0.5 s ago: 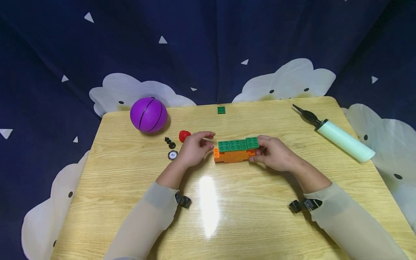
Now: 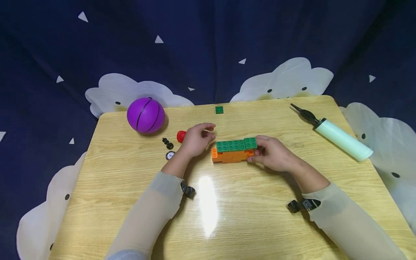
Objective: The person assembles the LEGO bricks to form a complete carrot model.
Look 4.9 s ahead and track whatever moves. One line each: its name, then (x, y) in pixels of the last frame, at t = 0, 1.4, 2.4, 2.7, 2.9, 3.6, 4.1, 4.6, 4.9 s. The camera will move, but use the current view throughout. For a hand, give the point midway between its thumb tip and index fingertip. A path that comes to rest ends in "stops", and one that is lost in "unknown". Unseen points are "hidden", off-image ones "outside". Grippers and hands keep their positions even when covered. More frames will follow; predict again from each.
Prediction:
small green LEGO brick: (219, 110) (219, 110) (219, 119) (219, 120) (219, 120) (215, 128) (213, 134) (209, 139) (206, 140)
left hand: (217, 131) (220, 115) (219, 121) (218, 122) (218, 122) (217, 127) (215, 133) (211, 138) (209, 139)

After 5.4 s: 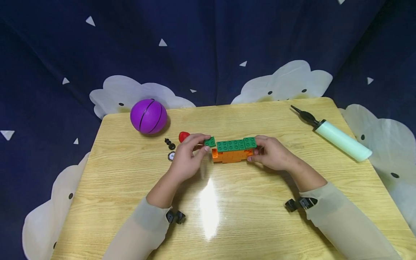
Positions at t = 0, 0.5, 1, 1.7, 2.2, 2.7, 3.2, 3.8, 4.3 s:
orange and green LEGO carrot model: (234, 151) (235, 151) (234, 151) (234, 151) (234, 150) (234, 151) (233, 151) (230, 151) (225, 151)
left hand: (212, 142) (217, 144) (219, 145) (222, 146) (222, 145) (221, 145) (221, 145) (214, 150) (211, 155)
right hand: (251, 156) (253, 157) (254, 157) (251, 157) (253, 157) (251, 156) (252, 157) (247, 157) (242, 156)

